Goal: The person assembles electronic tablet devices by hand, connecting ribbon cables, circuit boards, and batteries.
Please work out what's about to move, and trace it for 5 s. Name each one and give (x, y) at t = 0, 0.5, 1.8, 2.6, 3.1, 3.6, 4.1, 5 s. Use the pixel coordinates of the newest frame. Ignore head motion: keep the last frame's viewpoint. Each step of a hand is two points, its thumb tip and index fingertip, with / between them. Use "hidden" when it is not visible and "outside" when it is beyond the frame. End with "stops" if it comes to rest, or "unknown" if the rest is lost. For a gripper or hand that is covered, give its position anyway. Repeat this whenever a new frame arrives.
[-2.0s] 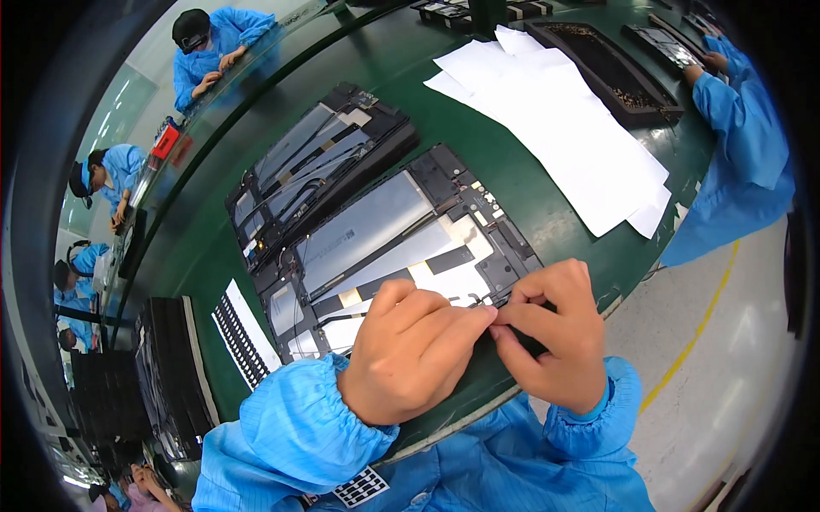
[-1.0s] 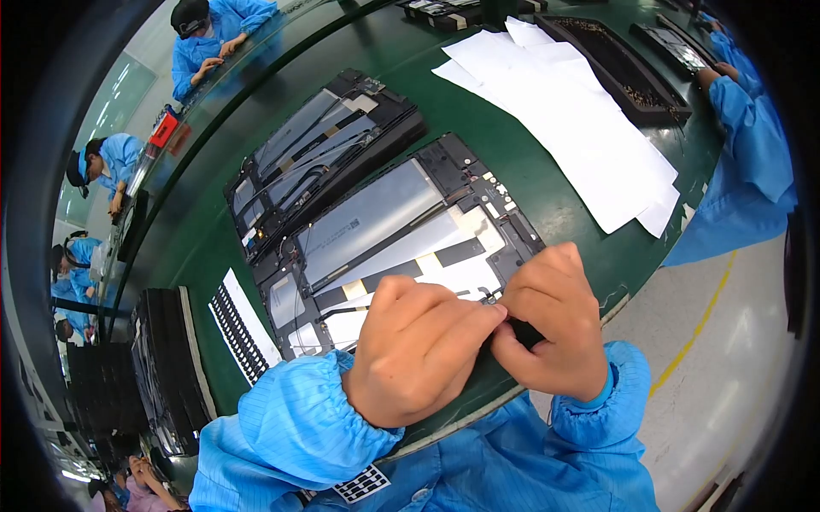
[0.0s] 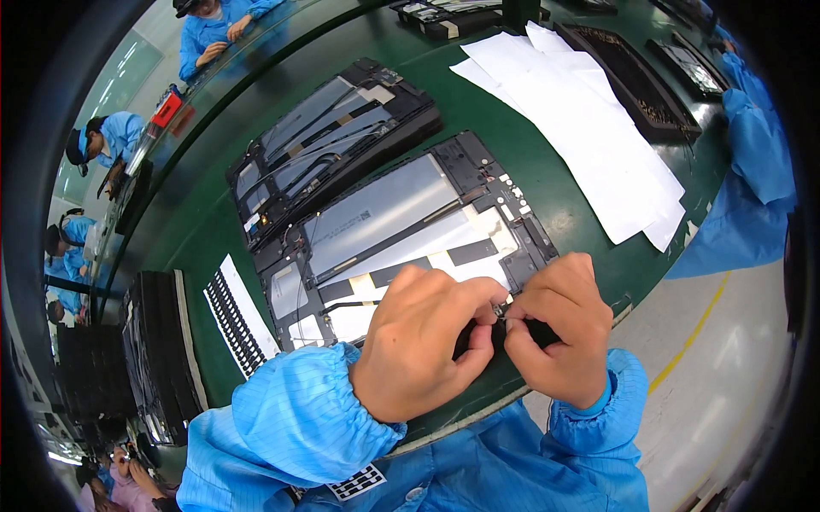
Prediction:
open tablet assembly in black foam tray: (400, 243) (400, 243) (400, 243) (400, 243) (386, 265) (386, 269) (132, 341) (158, 357)
stack of black foam trays with tablets: (163, 355) (163, 355) (163, 355) (163, 355) (163, 355) (163, 355) (163, 355) (188, 361)
left hand: (476, 328)/(499, 294) (454, 344)/(476, 328) (465, 369)/(491, 333) (465, 370)/(490, 333) (461, 374)/(482, 330) (360, 380)/(280, 315) (236, 460)/(146, 429) (177, 435)/(171, 435)
right hand: (519, 321)/(522, 316) (651, 248)/(650, 248) (530, 338)/(521, 308) (528, 311)/(534, 271) (516, 304)/(527, 266) (532, 249)/(549, 204) (177, 159)/(203, 92) (140, 226)/(154, 242)

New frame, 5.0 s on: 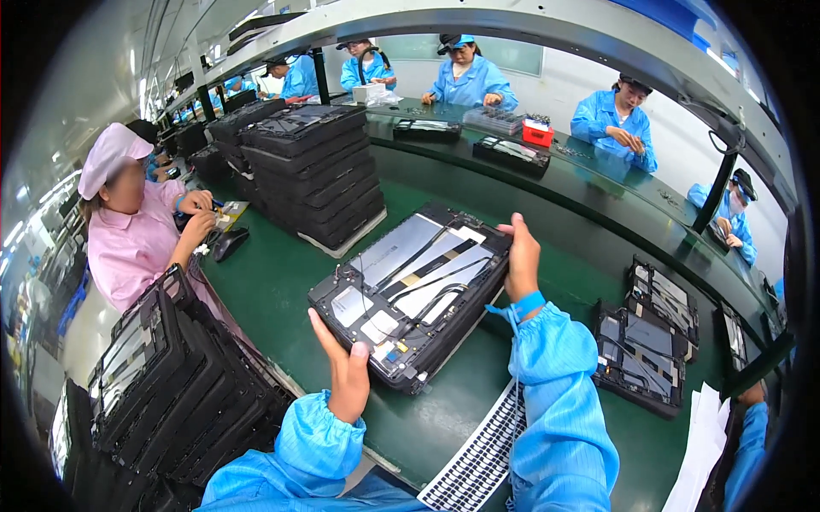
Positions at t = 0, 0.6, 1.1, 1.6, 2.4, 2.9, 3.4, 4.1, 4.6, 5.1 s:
open tablet assembly in black foam tray: (413, 284) (398, 232) (393, 221) stops
open tablet assembly in taped black foam tray: (662, 302) (662, 302) (662, 302) (622, 289) (679, 284) (623, 450) (597, 470) (578, 454) stops
stack of black foam trays with tablets: (423, 320) (408, 270) (406, 254) stops
white sheet of black stickers: (484, 454) (484, 454) (484, 454) (484, 454) (484, 454) (484, 454) (484, 454) (489, 424) stops
left hand: (346, 340)/(311, 312) (343, 266)/(318, 265) (534, 415)/(561, 370) (601, 277)/(580, 255) (639, 302)/(630, 231) (545, 471)/(572, 399) (526, 488)/(554, 419) (501, 437)/(520, 404) (499, 437)/(522, 407) (494, 435)/(528, 400)
right hand: (516, 215)/(497, 229) (479, 202)/(461, 204) (679, 277)/(669, 284) (672, 320)/(677, 329) (736, 333)/(738, 319) (664, 485)/(683, 461) (653, 504)/(650, 491) (615, 473)/(629, 463) (521, 424)/(526, 415) (594, 504)/(598, 498)

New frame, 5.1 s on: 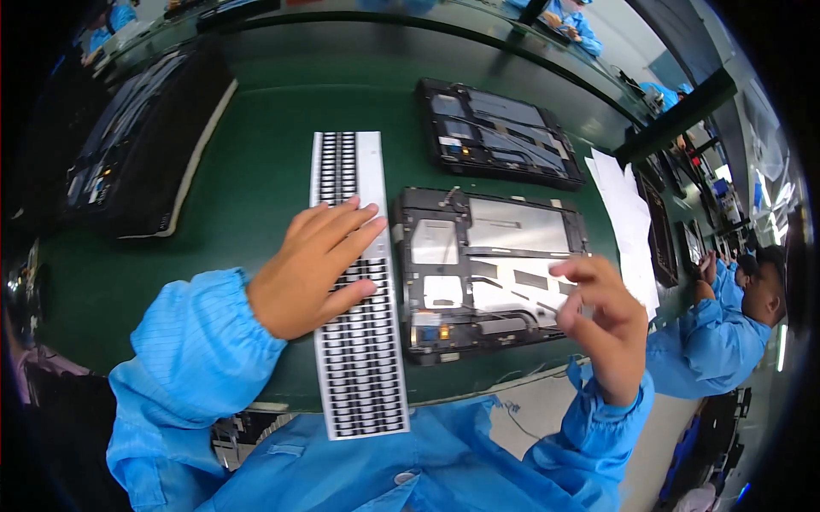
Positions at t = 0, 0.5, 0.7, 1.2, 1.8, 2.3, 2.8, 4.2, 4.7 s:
white sheet of black stickers: (355, 284) (356, 273) (356, 273) (356, 273) (356, 273) (356, 273) (356, 273) (330, 306) (354, 295)
left hand: (369, 291)/(383, 226) (418, 381)/(452, 377) (416, 384)/(448, 379) (414, 395)/(448, 386) (445, 399)/(470, 385) (455, 390)/(471, 373) (459, 391)/(482, 367) (326, 296)/(356, 259) (415, 373)/(423, 341)
right hand: (556, 325)/(557, 316) (524, 362)/(527, 354) (522, 360)/(527, 351) (520, 361)/(525, 352) (519, 356)/(524, 350) (517, 364)/(522, 347) (514, 367)/(516, 352) (352, 305)/(359, 291) (448, 375)/(450, 382)

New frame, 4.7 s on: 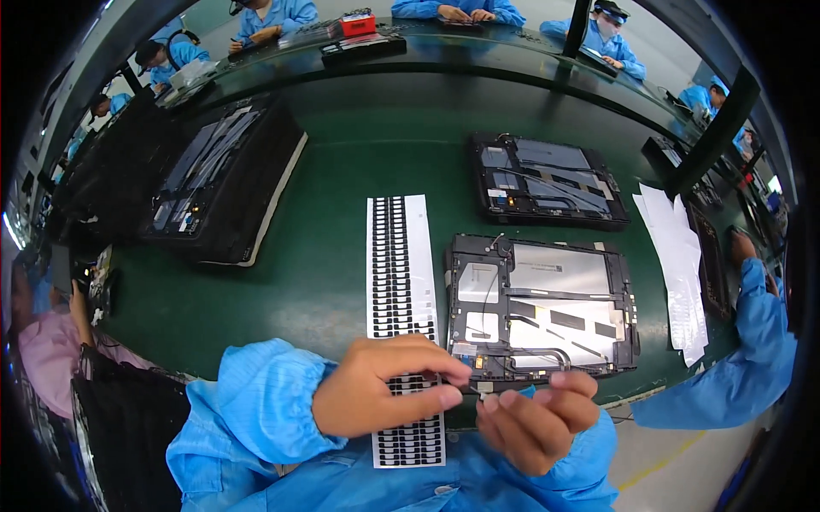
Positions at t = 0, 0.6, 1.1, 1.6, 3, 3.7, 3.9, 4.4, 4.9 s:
small black sticker: (471, 390) (479, 400) (473, 393) (485, 409) (487, 424) (493, 420) (497, 419) (508, 416) (498, 419)
left hand: (448, 394)/(458, 368) (458, 404)/(472, 382) (455, 397)/(470, 377) (465, 417)/(484, 391) (471, 436)/(484, 421) (476, 429)/(481, 414) (483, 425)/(488, 412) (486, 428)/(490, 417) (475, 429)/(482, 416)
right hand: (478, 400)/(475, 404) (486, 418)/(493, 416) (488, 415)/(498, 411) (486, 418)/(496, 409) (487, 437)/(490, 430) (491, 422)/(501, 419) (490, 422)/(503, 418) (499, 432)/(510, 421) (493, 428)/(502, 420)

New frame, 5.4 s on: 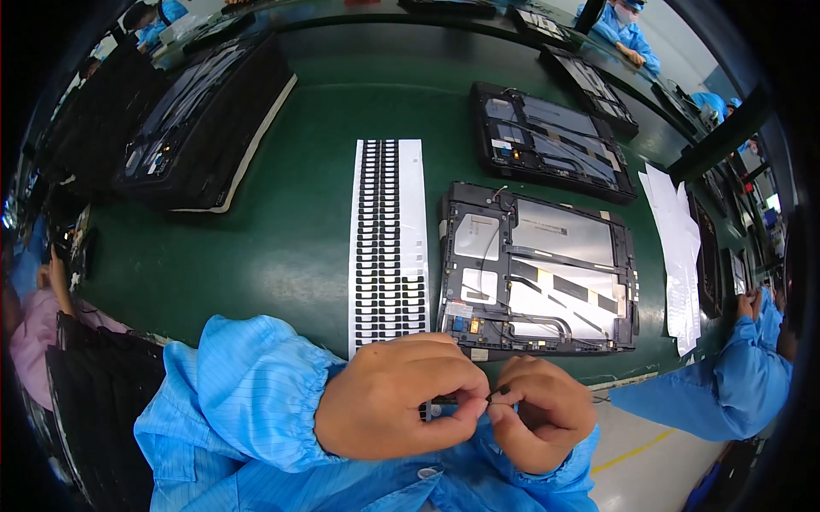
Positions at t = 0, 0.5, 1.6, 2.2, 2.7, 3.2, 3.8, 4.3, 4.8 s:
small black sticker: (497, 393) (490, 403) (470, 389) (524, 394) (546, 393) hidden hidden hidden hidden
left hand: (469, 408)/(475, 394) (461, 411)/(472, 398) (456, 384)/(468, 379) (515, 391)/(522, 388) (508, 401)/(535, 390) (519, 392)/(553, 380) (525, 397)/(547, 383) (553, 392)/(568, 377) (546, 391)/(556, 376)
right hand: (488, 407)/(500, 395) (476, 409)/(486, 398) (683, 330)/(686, 316) (533, 409)/(552, 401) (542, 396)/(562, 392) (608, 369)/(610, 365) (608, 362)/(611, 358) (606, 358)/(609, 353) (601, 370)/(608, 355)

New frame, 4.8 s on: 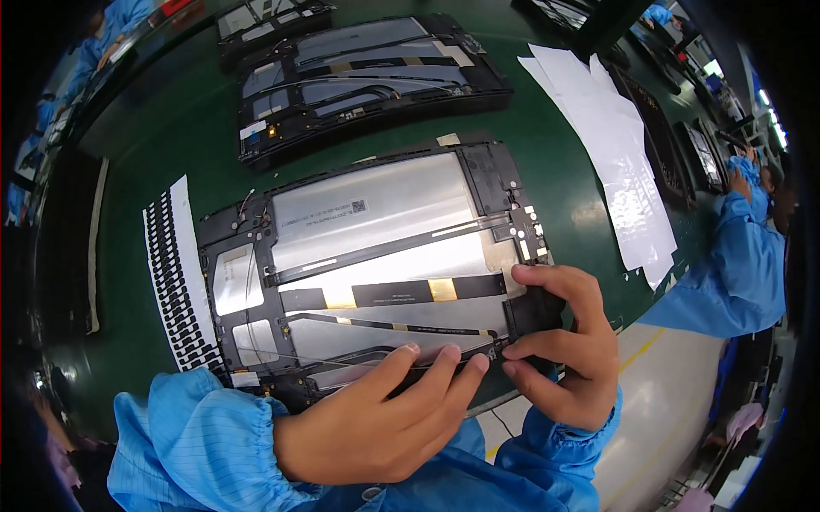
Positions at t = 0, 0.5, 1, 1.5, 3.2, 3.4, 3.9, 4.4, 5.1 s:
open tablet assembly in taped black foam tray: (378, 266) (378, 266) (378, 266) (374, 267) (25, 271) (30, 274) (21, 276) stops
open tablet assembly in black foam tray: (272, 19) (272, 19) (272, 19) (272, 19) (272, 19) (272, 19) (90, 102) (93, 102) hidden
left hand: (435, 417)/(448, 393) (438, 416)/(443, 398) (436, 422)/(442, 399) (436, 418)/(442, 402) (74, 316)/(37, 347) (78, 310)/(39, 334) (128, 225)/(88, 198) (158, 100)/(129, 115) (72, 119)/(90, 95)
right hand: (519, 368)/(519, 353) (513, 362)/(518, 350) (507, 368)/(517, 355) (498, 352)/(518, 326) (53, 134)/(59, 128) (66, 131)/(69, 135) (172, 110)/(178, 92) (199, 79)/(221, 74) (107, 77)/outside

